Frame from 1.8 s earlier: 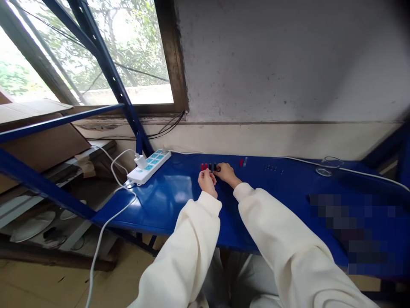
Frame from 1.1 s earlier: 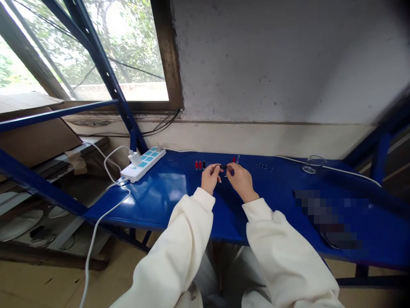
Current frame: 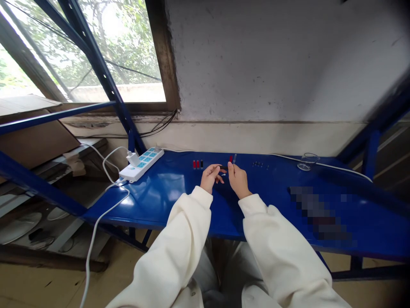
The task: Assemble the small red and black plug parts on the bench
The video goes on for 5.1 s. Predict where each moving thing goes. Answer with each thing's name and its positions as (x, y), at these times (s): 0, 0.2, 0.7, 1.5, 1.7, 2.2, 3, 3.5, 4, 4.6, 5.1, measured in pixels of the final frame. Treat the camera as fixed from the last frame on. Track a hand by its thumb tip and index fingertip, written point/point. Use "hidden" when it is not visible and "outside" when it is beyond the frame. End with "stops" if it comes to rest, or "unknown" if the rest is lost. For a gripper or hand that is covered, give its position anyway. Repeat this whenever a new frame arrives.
small black plug part: (224, 169) (224, 168) (223, 169) (222, 170) (221, 172) (220, 172) (220, 170) (218, 168) (213, 166) (218, 170) (219, 172)
left hand: (220, 166)/(222, 167) (220, 166)/(221, 167) (219, 167)/(219, 174) (219, 165)/(218, 176) (218, 164)/(217, 176) (218, 165)/(213, 176) (217, 166)/(219, 167) (215, 165)/(216, 166) (210, 162)/(211, 164) (219, 166)/(219, 167) (219, 167)/(218, 169)
right hand: (229, 165)/(227, 172) (229, 165)/(228, 172) (229, 165)/(226, 175) (227, 165)/(227, 176) (227, 166)/(226, 177) (224, 168)/(224, 176) (227, 166)/(226, 174) (225, 168)/(224, 173) (227, 167)/(225, 169) (226, 167)/(224, 168) (218, 177)/(219, 178)

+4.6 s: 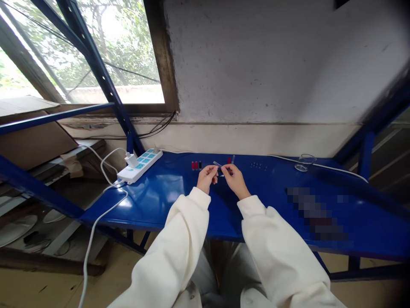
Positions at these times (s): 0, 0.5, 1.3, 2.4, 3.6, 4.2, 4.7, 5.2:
small black plug part: (217, 171) (217, 174) (231, 167) (229, 163) stops
small black plug part: (200, 165) (200, 165) (200, 165) (200, 165) (200, 165) (201, 165) (221, 168) (221, 169)
left hand: (217, 167)/(217, 168) (217, 168)/(216, 170) (218, 171)/(218, 174) (219, 172)/(220, 174) (210, 173)/(207, 164) (206, 169)/(203, 160) (219, 169)/(218, 165) (220, 169)/(219, 167)
right hand: (224, 168)/(222, 169) (217, 178)/(217, 180) (232, 168)/(234, 169) (229, 165)/(231, 167) (232, 166)/(234, 167) (232, 167)/(232, 170) (229, 164)/(227, 173) (228, 164)/(228, 174)

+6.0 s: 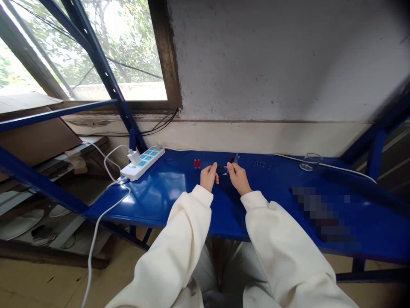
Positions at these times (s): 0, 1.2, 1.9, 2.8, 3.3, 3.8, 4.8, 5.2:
small black plug part: (221, 168) (218, 170) (222, 170) (232, 164) stops
left hand: (217, 163)/(216, 173) (218, 168)/(220, 170) (220, 167)/(223, 164) (217, 169)/(221, 172) (218, 168)/(222, 173) (217, 168)/(221, 172) (204, 167)/(197, 157) (205, 165)/(205, 163)
right hand: (229, 164)/(230, 173) (219, 173)/(218, 175) (220, 174)/(222, 176) (232, 167)/(235, 170) (231, 166)/(233, 169) (231, 167)/(234, 169) (235, 167)/(239, 168) (238, 166)/(240, 170)

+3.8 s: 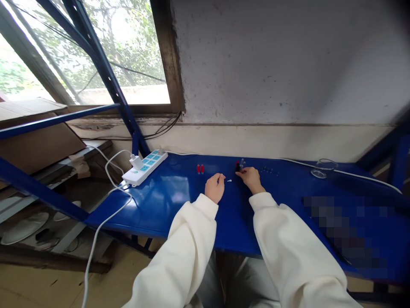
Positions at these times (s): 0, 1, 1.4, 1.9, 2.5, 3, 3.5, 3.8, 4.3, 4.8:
small red plug part: (202, 169) (202, 169) (203, 168) (227, 174) (223, 175) (225, 179) (236, 176) (242, 175) (240, 173) (240, 173)
left hand: (222, 175)/(226, 179) (208, 173)/(201, 162) (209, 171)/(209, 169) (226, 173)/(224, 172) (219, 169)/(218, 171) (226, 174)/(224, 175) (222, 174)/(223, 175) stops
right hand: (237, 173)/(240, 175) (240, 173)/(244, 173) (243, 172)/(246, 176) (234, 171)/(233, 179) (232, 175)/(230, 177) (226, 178)/(226, 178) (233, 178)/(236, 180) (241, 175)/(244, 180) (239, 174)/(241, 177) (238, 176)/(241, 177)

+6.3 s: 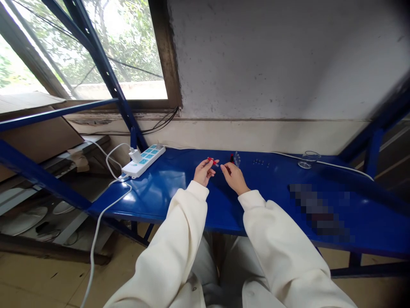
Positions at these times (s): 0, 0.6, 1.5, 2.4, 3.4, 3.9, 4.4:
small red plug part: (212, 161) (216, 162) (231, 166) stops
left hand: (213, 160)/(213, 161) (216, 162)/(215, 162) (232, 170)/(231, 170) (231, 172)/(234, 163) (226, 166)/(227, 164) stops
right hand: (223, 167)/(223, 171) (223, 167)/(223, 164) (239, 171)/(240, 171) (238, 173)/(241, 172) (235, 172)/(235, 173) (235, 173)/(235, 174) (232, 169)/(233, 172)

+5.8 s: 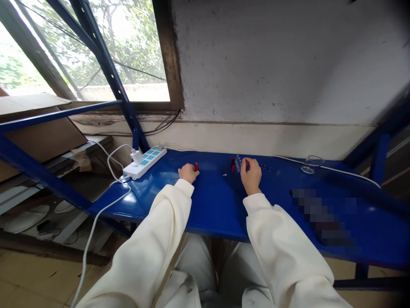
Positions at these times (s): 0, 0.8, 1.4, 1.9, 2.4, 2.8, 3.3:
left hand: (197, 172)/(195, 173) (227, 176)/(230, 165) (229, 171)/(230, 172) (222, 170)/(221, 170) (222, 171)/(223, 171) (223, 171)/(223, 171) (230, 179)/(233, 166)
right hand: (245, 161)/(243, 160) (239, 172)/(241, 171) (239, 172)/(240, 172) (234, 173)/(234, 175) stops

